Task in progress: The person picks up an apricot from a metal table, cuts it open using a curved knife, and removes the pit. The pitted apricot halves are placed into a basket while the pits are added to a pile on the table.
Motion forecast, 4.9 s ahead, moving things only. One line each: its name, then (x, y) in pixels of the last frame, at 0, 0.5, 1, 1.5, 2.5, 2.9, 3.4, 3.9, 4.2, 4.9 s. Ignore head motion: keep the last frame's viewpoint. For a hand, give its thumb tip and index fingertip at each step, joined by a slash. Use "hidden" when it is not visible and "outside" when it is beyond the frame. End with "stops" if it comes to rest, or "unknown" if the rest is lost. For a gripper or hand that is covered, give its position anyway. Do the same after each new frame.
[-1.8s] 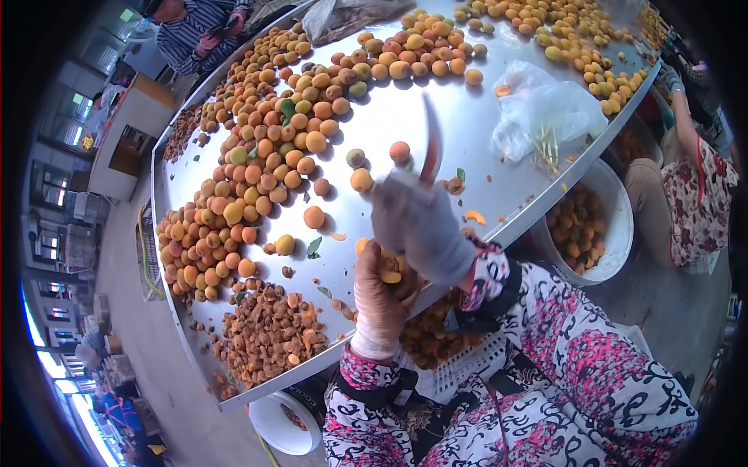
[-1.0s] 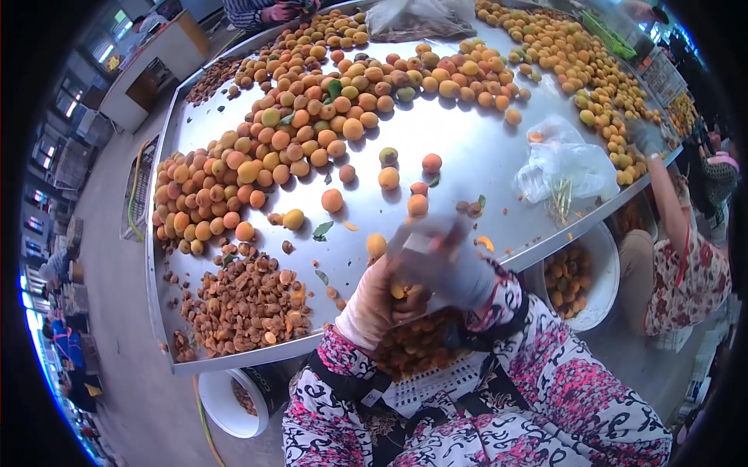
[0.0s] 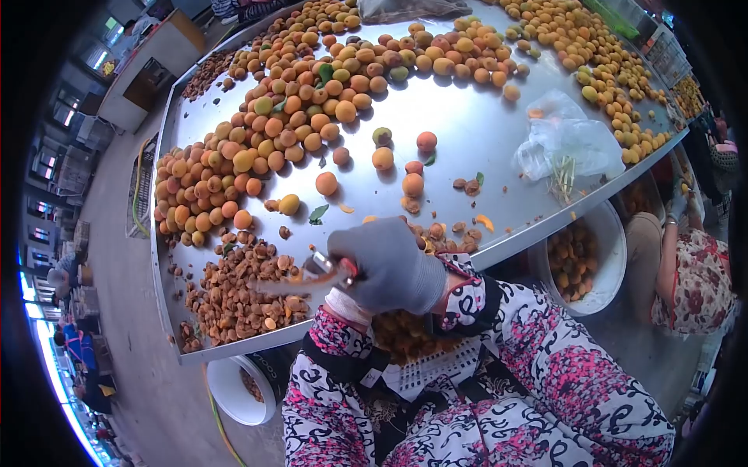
curved knife with red handle: (321, 280) (344, 264) (414, 155) (338, 221) (428, 131) (441, 115) (476, 109) (462, 126) (463, 121) (464, 111)
cut yellow apricot: (394, 260) (394, 257) (395, 254) (394, 243) (391, 217) (394, 213) (387, 201) stops
left hand: (397, 245)/(401, 227) (387, 213)/(405, 214) (390, 215)/(405, 215) (385, 193)/(407, 196) (368, 154)/(405, 182) (379, 171)/(409, 189) (366, 175)/(405, 188) (370, 180)/(398, 194) (365, 179)/(394, 193) (368, 178)/(401, 198)
right hand: (322, 270)/(346, 261) (339, 264)/(358, 254) (360, 192)/(368, 208) (324, 221)/(347, 215) (369, 144)/(380, 165) (383, 115)/(385, 140) (412, 103)/(409, 134) (394, 127)/(390, 145) (393, 128)/(386, 141) (400, 117)/(388, 132)

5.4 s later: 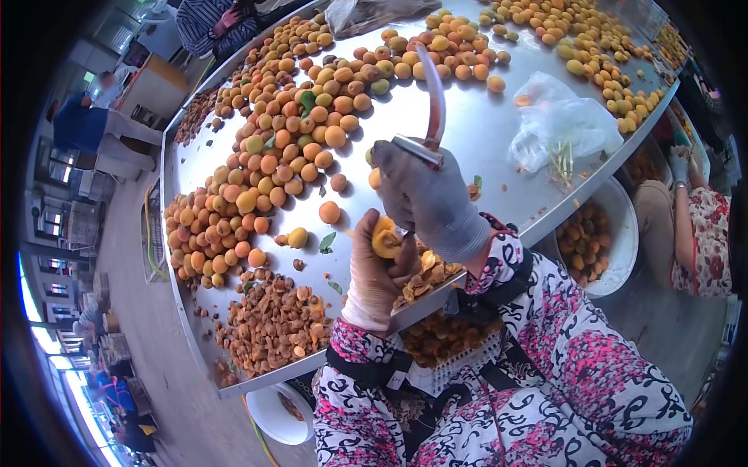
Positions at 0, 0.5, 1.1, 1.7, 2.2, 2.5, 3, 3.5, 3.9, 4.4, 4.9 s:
curved knife with red handle: (436, 123) (434, 140) (442, 126) (436, 127) (430, 138) (425, 124) (383, 161) (393, 143) (399, 151) (369, 190) (355, 220)
cut yellow apricot: (386, 238) (392, 242) (387, 237) (382, 239) (394, 248) (395, 259) (380, 246) (366, 234) (356, 225) (354, 227) (350, 231)
left hand: (370, 212)/(401, 227) (371, 209)/(402, 222) (368, 212)/(401, 227) (368, 214)/(399, 231) (374, 215)/(402, 224) (381, 227)/(409, 239) (378, 212)/(398, 210) (361, 201)/(383, 208) (320, 205)/(357, 217) (341, 223)/(365, 211) (341, 228)/(368, 224)
right hand: (368, 155)/(371, 180) (376, 156)/(374, 178) (386, 141)/(395, 177) (385, 143)/(386, 174) (375, 148)/(382, 180) (390, 142)/(408, 180) (344, 181)/(348, 201) (355, 164)/(356, 179) (367, 167)/(373, 192) (370, 222)/(366, 204) (368, 245)/(363, 229)

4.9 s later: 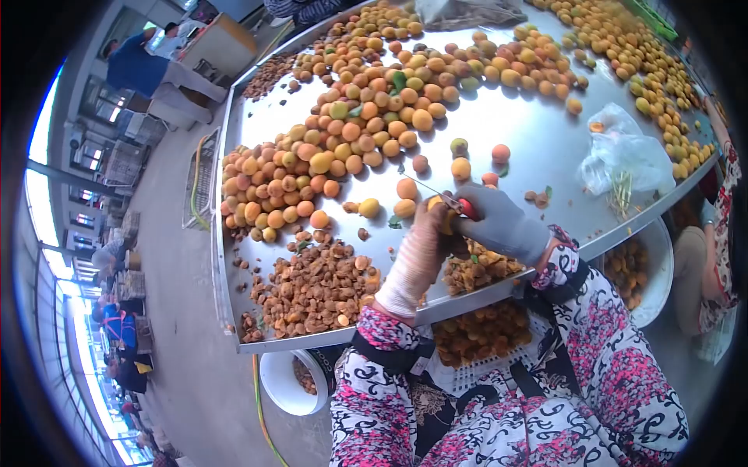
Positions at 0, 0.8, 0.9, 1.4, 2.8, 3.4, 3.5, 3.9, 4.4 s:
curved knife with red handle: (445, 197) (464, 176) (460, 179) (453, 174) (456, 181) (467, 174) (471, 172) (457, 169) (450, 152)
cut yellow apricot: (438, 207) (457, 209) (457, 214) (438, 211) (448, 220) (444, 212) (444, 210) (441, 204) hidden
left hand: (434, 201)/(454, 205) (470, 232)/(446, 184) (465, 233)/(451, 189) (449, 210)/(432, 193) (457, 225)/(448, 202) (456, 210)/(449, 193) (459, 211)/(452, 194) (447, 206)/(434, 188) (433, 202)/(421, 183)
right hand: (455, 223)/(450, 208) (471, 212)/(467, 201) (466, 214)/(462, 213) (446, 192)/(443, 207) (456, 213)/(456, 215) (460, 195)/(448, 208) (460, 192)/(453, 207) (448, 188)/(442, 204) (432, 198)/(421, 192)

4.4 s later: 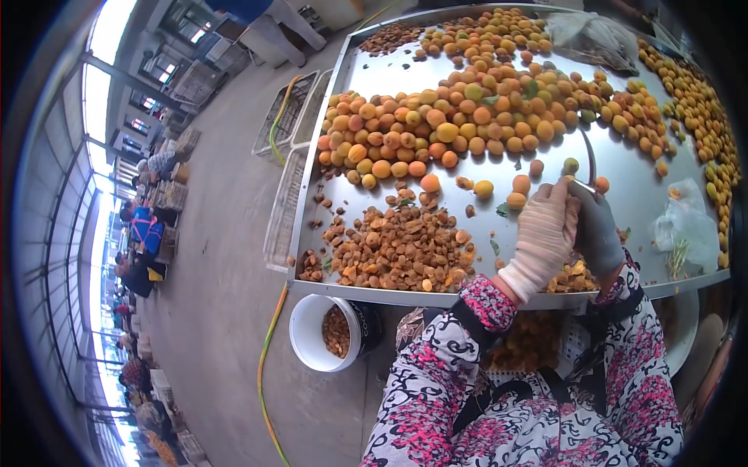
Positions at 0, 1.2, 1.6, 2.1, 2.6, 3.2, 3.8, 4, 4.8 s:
curved knife with red handle: (591, 167) (581, 181) (569, 187) (589, 193) (575, 214) (671, 171) (651, 167) (630, 173) (580, 199)
cut yellow apricot: hidden (566, 195) (568, 209) (569, 228) (549, 244) (591, 290) hidden hidden hidden
orange apricot: (521, 184) (521, 184) (521, 184) (521, 184) (521, 184) (521, 184) (521, 184) (521, 183) (547, 229)
left hand: (573, 200)/(567, 182) (569, 210)/(565, 183) (567, 219)/(569, 217) (576, 234)/(567, 230) (557, 246)/(547, 238) (595, 293)/(599, 279) (560, 237)/(553, 214) (536, 193)/(517, 169) (566, 238)/(560, 206)
right hand: (568, 197)/(558, 189) (568, 194)/(561, 203) (562, 205)/(570, 212) (581, 206)/(578, 225) (573, 228)/(580, 227) (665, 169)/(654, 181) (646, 168)/(631, 181) (627, 178)/(613, 192) (577, 214)/(568, 218)

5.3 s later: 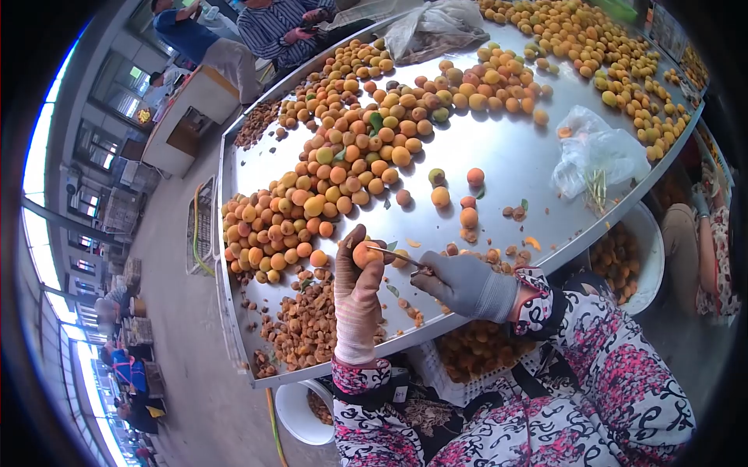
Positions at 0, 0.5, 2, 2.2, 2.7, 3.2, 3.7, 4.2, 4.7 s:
curved knife with red handle: (407, 259) (409, 256) (412, 244) (408, 246) (443, 199) (414, 228) (450, 215) (471, 166) (480, 159)
orange apricot: (367, 255) (385, 245) (396, 241) (391, 240) (433, 246) (426, 253) (420, 258) (451, 271) (440, 283)
left hand: (379, 262)/(363, 235) (366, 242)/(397, 237) (384, 235)/(399, 234) (367, 237)/(389, 230) (441, 247)/(420, 225) (417, 228)/(435, 225) (398, 241)/(432, 245) (436, 240)/(466, 257) (434, 253)/(455, 273)
right hand: (416, 282)/(420, 270) (408, 273)/(415, 265) (410, 261)/(414, 280) (408, 259)/(417, 260) (423, 214)/(428, 223) (419, 231)/(437, 227) (436, 234)/(441, 245) (442, 179)/(445, 205) (458, 166)/(467, 207)

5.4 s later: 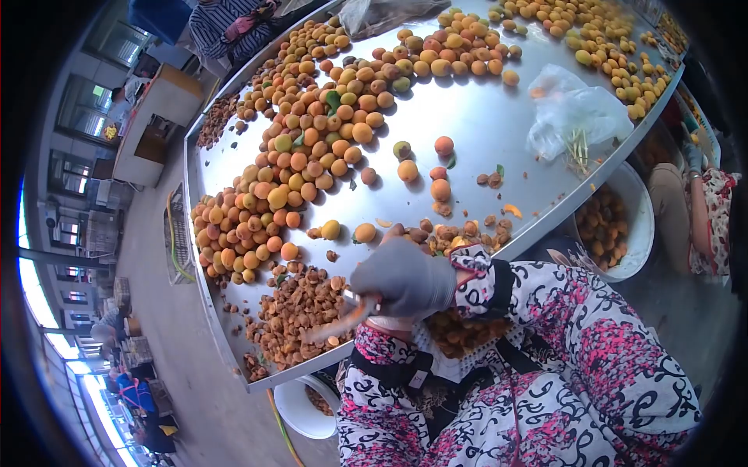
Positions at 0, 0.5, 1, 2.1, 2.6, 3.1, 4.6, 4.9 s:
curved knife with red handle: (351, 318) (375, 260) (426, 191) (391, 191) (386, 211) (382, 218) (378, 235) (380, 234)
orange apricot: (441, 190) (441, 190) hidden (381, 237) (382, 246) (381, 244) (354, 228) (357, 228)
left hand: (402, 235)/(409, 228) (363, 228)/(389, 220) (329, 238)/(353, 240) (384, 245)/(384, 214) (382, 255)/(389, 226) (393, 247)/(389, 230) (343, 230)/(363, 215) (341, 225)/(354, 211)
right hand: (359, 295)/(368, 286) (388, 262)/(399, 247) (427, 212)/(430, 208) (404, 206)/(407, 221) (397, 225)/(398, 230) (393, 231)/(408, 229) (378, 253)/(380, 242) (382, 252)/(389, 247)

